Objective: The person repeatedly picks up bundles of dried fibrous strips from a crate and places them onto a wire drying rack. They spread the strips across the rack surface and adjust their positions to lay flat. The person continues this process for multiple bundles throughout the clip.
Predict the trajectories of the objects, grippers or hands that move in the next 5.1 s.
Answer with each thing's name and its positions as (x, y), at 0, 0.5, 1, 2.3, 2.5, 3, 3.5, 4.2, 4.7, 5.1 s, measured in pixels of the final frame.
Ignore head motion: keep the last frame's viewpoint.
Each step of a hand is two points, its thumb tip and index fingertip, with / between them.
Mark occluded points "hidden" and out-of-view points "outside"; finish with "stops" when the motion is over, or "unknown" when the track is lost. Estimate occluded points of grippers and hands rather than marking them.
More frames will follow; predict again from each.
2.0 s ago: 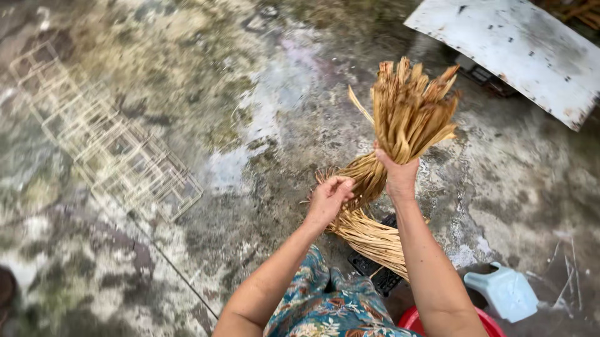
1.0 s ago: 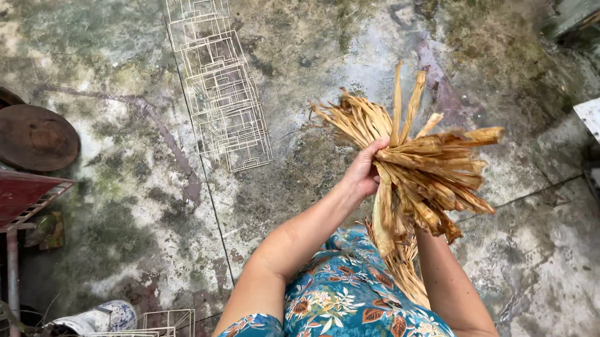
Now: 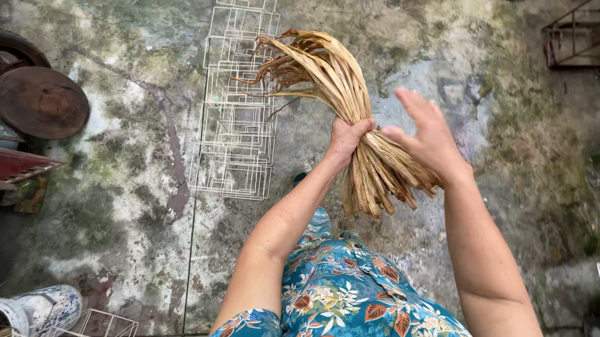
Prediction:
bundle of dried tan fibrous strips: (354, 117) (342, 64) outside outside outside outside outside (244, 10) (246, 18) (246, 20)
left hand: (370, 121)/(368, 117) (353, 50)/(352, 53) outside outside outside outside outside (266, 10)/(260, 19) (264, 21)/(255, 25) (266, 23)/(257, 33)
right hand: (387, 133)/(400, 92) (348, 78)/(350, 65) (349, 4)/(347, 4) outside outside outside outside (261, 5)/(256, 7) outside outside

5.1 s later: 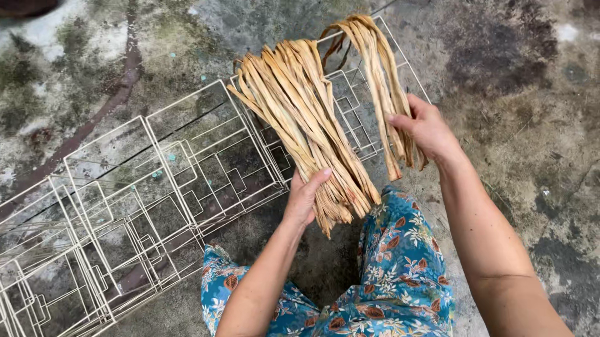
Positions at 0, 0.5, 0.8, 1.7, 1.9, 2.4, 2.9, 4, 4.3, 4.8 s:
left hand: (330, 171)/(314, 153) (325, 176)/(315, 158) (328, 179)/(316, 162) (312, 176)/(314, 162) (316, 175)/(308, 161) (311, 171)/(303, 155) (290, 170)/(289, 159) (296, 151)/(278, 129) (294, 154)/(284, 136) (287, 167)/(279, 152)
right hand: (387, 114)/(386, 102) (407, 117)/(420, 95) (390, 130)/(393, 112) (369, 102)/(368, 90) (361, 128)/(372, 100) (320, 145)/(320, 114) (337, 142)/(336, 115) (229, 95)/(229, 69) (220, 89)/(234, 42) (268, 101)/(274, 64)

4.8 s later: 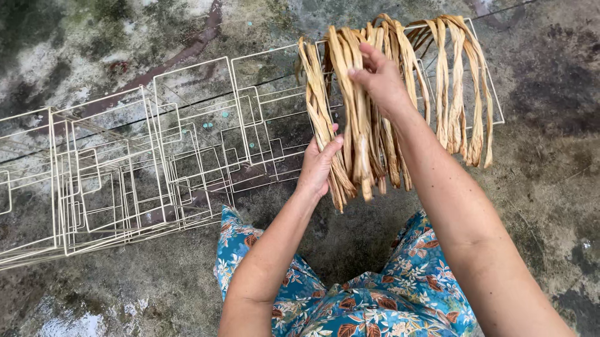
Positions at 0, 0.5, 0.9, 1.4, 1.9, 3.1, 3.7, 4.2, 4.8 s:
bundle of dried tan fibrous strips: (380, 110) (376, 95) (379, 95) (380, 98) (380, 104) (384, 100) (389, 99) (383, 105) (386, 102)
left hand: (342, 138)/(337, 124) (349, 149)/(330, 124) (348, 151)/(331, 133) (359, 150)/(329, 122) (345, 153)/(326, 129) (353, 150)/(325, 120) (379, 165)/(371, 139) (349, 156)/(356, 140) (337, 159)/(346, 140)
right hand: (345, 69)/(359, 38) (345, 119)/(352, 93) (355, 125)/(364, 103) (369, 130)/(374, 119) (385, 91)/(387, 81) (380, 124)/(382, 101) (399, 125)/(402, 103) (412, 58)/(437, 36) (388, 135)/(389, 107)

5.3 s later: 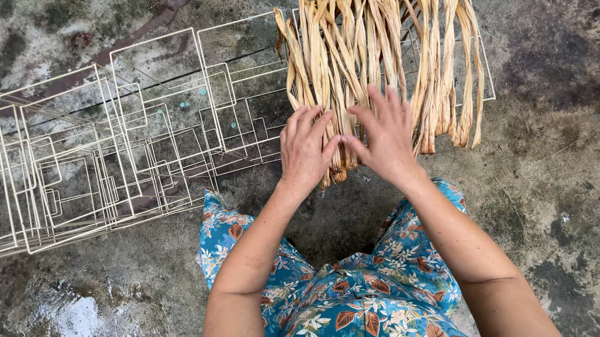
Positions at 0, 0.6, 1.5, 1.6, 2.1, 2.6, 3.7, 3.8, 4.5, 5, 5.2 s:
bundle of dried tan fibrous strips: (367, 75) (365, 82) (385, 110) (386, 108) (395, 101) (391, 91) (430, 94) (427, 95) (425, 86) (383, 79) (360, 81)
left hand: (337, 138)/(327, 114) (341, 145)/(329, 128) (312, 158)/(301, 146) (317, 155)/(313, 147) (306, 152)/(310, 143) (307, 157)/(311, 147) (311, 167)/(323, 163) (312, 167)/(325, 163) (319, 163)/(335, 159) (323, 157)/(329, 150) (327, 158)/(335, 147)
right hand: (348, 137)/(356, 108) (361, 143)/(360, 112) (354, 175)/(352, 157) (341, 181)/(343, 158) (350, 172)/(354, 144) (418, 152)/(421, 138) (445, 140)/(457, 135) (445, 140)/(460, 135) (440, 138)/(445, 136) (429, 127)/(442, 108) (397, 124)/(402, 110)

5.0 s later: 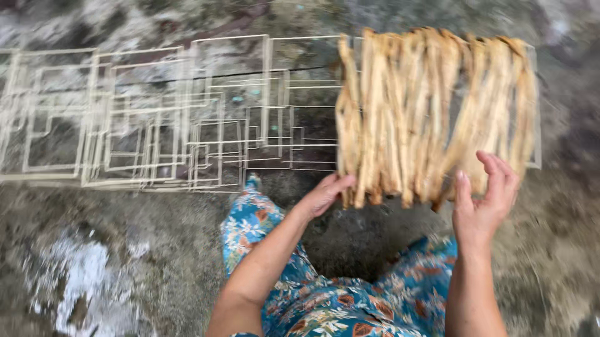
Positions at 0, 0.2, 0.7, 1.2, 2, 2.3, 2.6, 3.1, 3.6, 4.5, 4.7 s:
bundle of dried tan fibrous strips: (427, 117) (405, 114) (371, 74) (378, 59) (378, 59) (378, 59) (378, 59) hidden hidden hidden hidden
left hand: (351, 177)/(359, 174) (355, 179)/(365, 172) (359, 190)/(364, 175) (350, 211)/(349, 201) (211, 238)/(209, 225) (59, 319)/(90, 291) outside outside outside outside outside
right hand: (461, 174)/(479, 160) (430, 164)/(438, 152) (406, 155)/(407, 143) (369, 158)/(368, 145) (317, 159)/(306, 130) (240, 140)/(221, 102) (104, 164)/(62, 98) outside outside outside outside

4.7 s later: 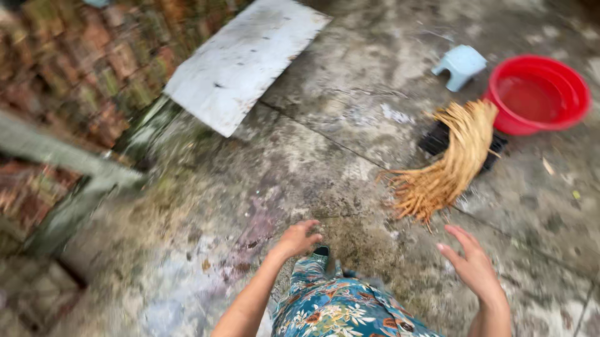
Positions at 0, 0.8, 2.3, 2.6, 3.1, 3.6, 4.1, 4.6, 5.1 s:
bundle of dried tan fibrous strips: hidden hidden (465, 152) (465, 152) (459, 159) (460, 168) (452, 174) (455, 170) (470, 195)
left hand: (320, 237)/(317, 221) (383, 175)/(383, 163) (485, 125)/(505, 129) (474, 135)/(499, 140) (447, 140)/(458, 141) (440, 153)/(451, 158) (478, 148)/(477, 156) (486, 152)/(456, 163) (470, 182)/(465, 193)
right hand: (441, 249)/(448, 228) (500, 206)/(510, 196) (450, 131)/(437, 147) (451, 133)/(434, 151) (454, 140)/(450, 144) (464, 158)/(452, 154) (455, 165)/(447, 166) (448, 163)/(438, 166) (481, 189)/(467, 195)

